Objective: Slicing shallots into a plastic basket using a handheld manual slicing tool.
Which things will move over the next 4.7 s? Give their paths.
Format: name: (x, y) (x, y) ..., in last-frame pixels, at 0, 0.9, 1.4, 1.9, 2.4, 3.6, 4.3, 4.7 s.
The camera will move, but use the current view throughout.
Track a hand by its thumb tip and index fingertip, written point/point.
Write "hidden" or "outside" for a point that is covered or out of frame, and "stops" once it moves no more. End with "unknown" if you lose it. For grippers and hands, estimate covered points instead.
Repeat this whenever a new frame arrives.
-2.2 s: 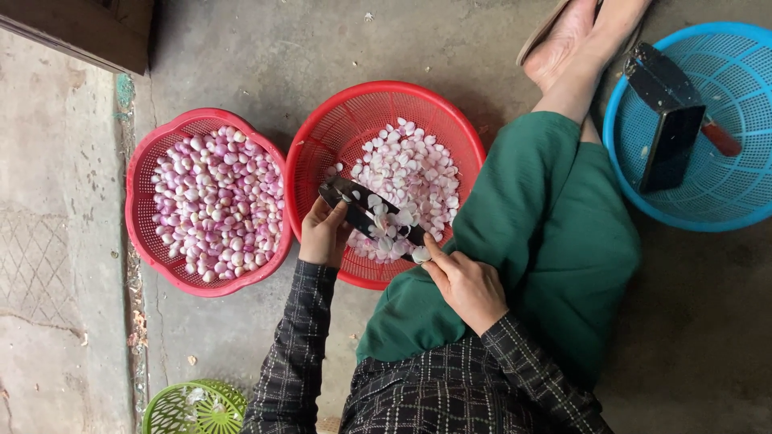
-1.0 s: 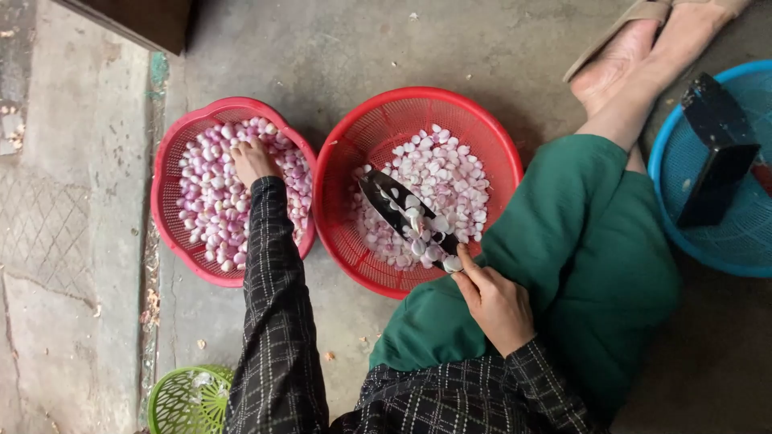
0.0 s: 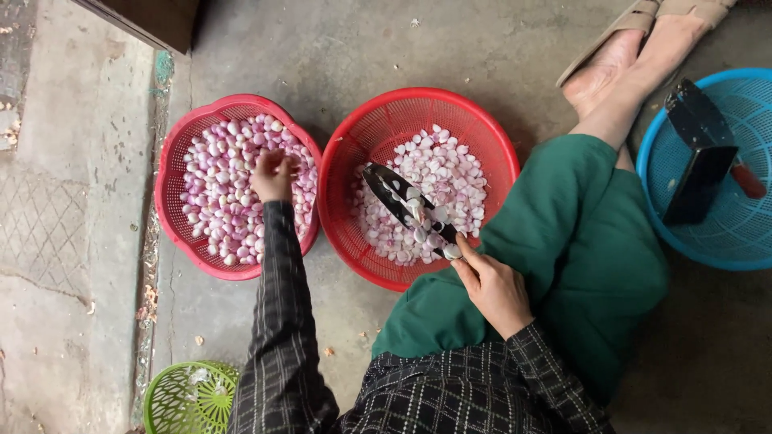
black handheld slicer: (411, 209) (404, 225) (415, 212) stops
peeled shallot: (275, 163) (376, 236) (392, 223) (388, 226) hidden hidden hidden hidden
left hand: (290, 159)/(282, 151) (381, 219)/(379, 216) (388, 219)/(389, 213) (388, 217)/(388, 217) (385, 207)/(381, 201) (376, 196)/(376, 194) (385, 205)/(374, 198) (383, 204)/(368, 189)

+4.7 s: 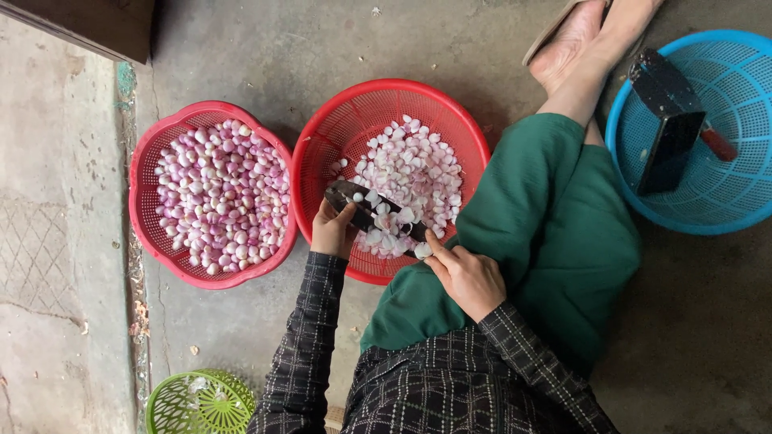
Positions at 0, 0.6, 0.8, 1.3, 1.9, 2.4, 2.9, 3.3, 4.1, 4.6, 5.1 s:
peeled shallot: hidden hidden hidden hidden hidden hidden (255, 161) (292, 190) (360, 229) hidden hidden
left hand: (355, 204)/(338, 189) (353, 203)/(341, 194) (333, 197)/(343, 197) (343, 202)/(345, 202) (356, 207)/(343, 196) (358, 204)/(344, 197) (273, 159)/(265, 158) (296, 190)/(291, 185) (359, 223)/(358, 221) (345, 210)/(354, 211) (357, 211)/(348, 209)

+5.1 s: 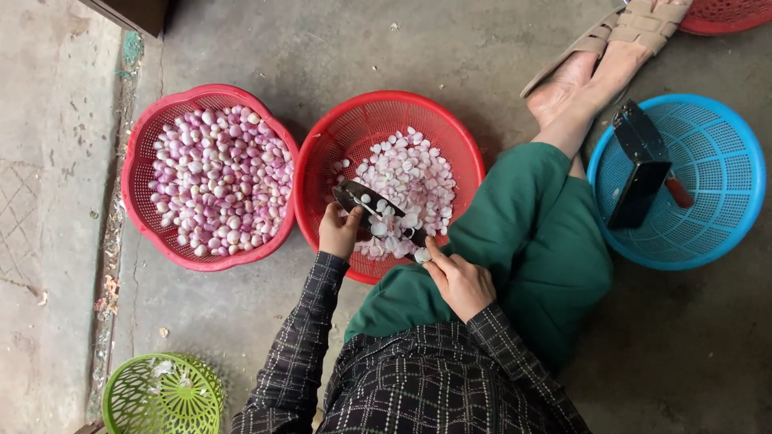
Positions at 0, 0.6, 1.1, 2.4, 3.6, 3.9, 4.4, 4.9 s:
peeled shallot: hidden hidden hidden (359, 220) (374, 226) (366, 223) hidden hidden
left hand: (358, 207)/(348, 205) (362, 210)/(346, 202) (364, 213)/(357, 207) (360, 212)/(360, 207) (373, 219)/(370, 219) (359, 207)/(363, 212) (359, 209)/(352, 201) (363, 206)/(346, 193)

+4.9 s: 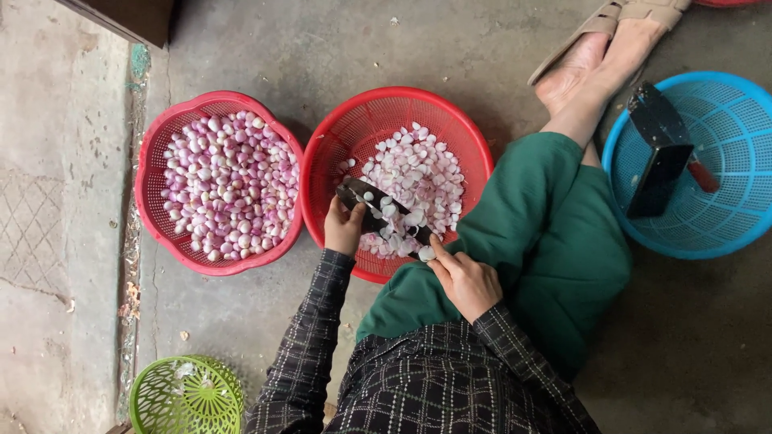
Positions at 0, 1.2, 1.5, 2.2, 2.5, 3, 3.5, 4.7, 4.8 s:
black handheld slicer: (386, 212) (394, 209) (384, 207) (384, 214) (388, 213) (386, 216) (403, 208) (384, 211) (380, 213)
peeled shallot: hidden (274, 177) (356, 212) (362, 223) hidden hidden hidden hidden hidden
peeled shallot: hidden hidden hidden hidden hidden hidden (273, 163) (365, 223) (360, 220)
left hand: (363, 205)/(346, 192) (289, 176)/(281, 174) (349, 209)/(348, 200) (367, 216)/(363, 217) (346, 198)/(362, 199) (364, 205)/(357, 200) (295, 169)/(294, 165) (366, 214)/(365, 211) (363, 211)/(361, 208)

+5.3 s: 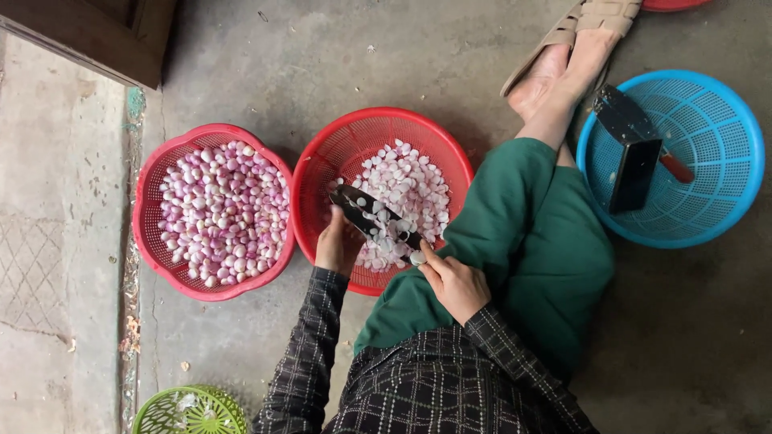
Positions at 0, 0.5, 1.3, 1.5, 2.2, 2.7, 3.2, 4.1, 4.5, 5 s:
peeled shallot: hidden hidden hidden hidden (279, 205) (345, 229) (370, 235) hidden hidden hidden
left hand: (340, 209)/(352, 211) (355, 215)/(348, 211) (314, 205)/(304, 193) (286, 194)/(280, 198) (289, 203)/(286, 197) (348, 227)/(348, 216) (364, 232)/(365, 228) (358, 214)/(360, 216) (357, 215)/(355, 216) (359, 217)/(348, 209)

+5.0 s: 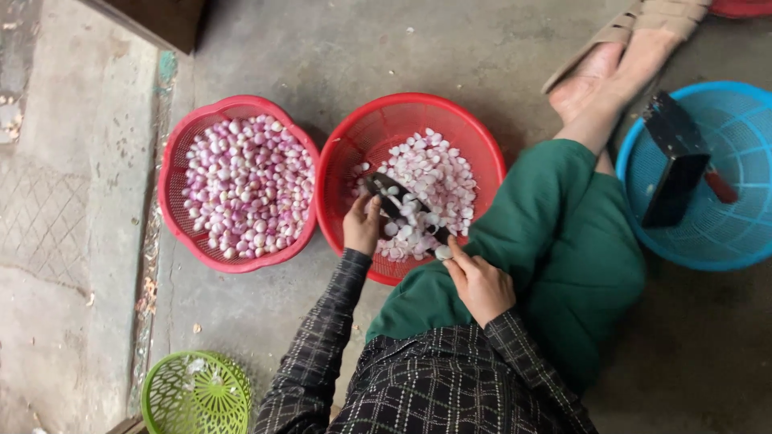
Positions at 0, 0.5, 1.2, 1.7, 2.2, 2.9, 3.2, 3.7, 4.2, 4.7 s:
peeled shallot: hidden (275, 178) (372, 214) (377, 222) hidden hidden hidden hidden hidden hidden
peeled shallot: hidden hidden hidden hidden hidden hidden hidden hidden (283, 171) (376, 217)
left hand: (383, 204)/(371, 195) (300, 185)/(290, 179) (379, 216)/(375, 207) (382, 214)/(379, 213) (377, 203)/(385, 202) (385, 208)/(375, 199) (386, 205)/(378, 197) (332, 189)/(333, 179) (296, 171)/(285, 166) (377, 211)/(377, 204)

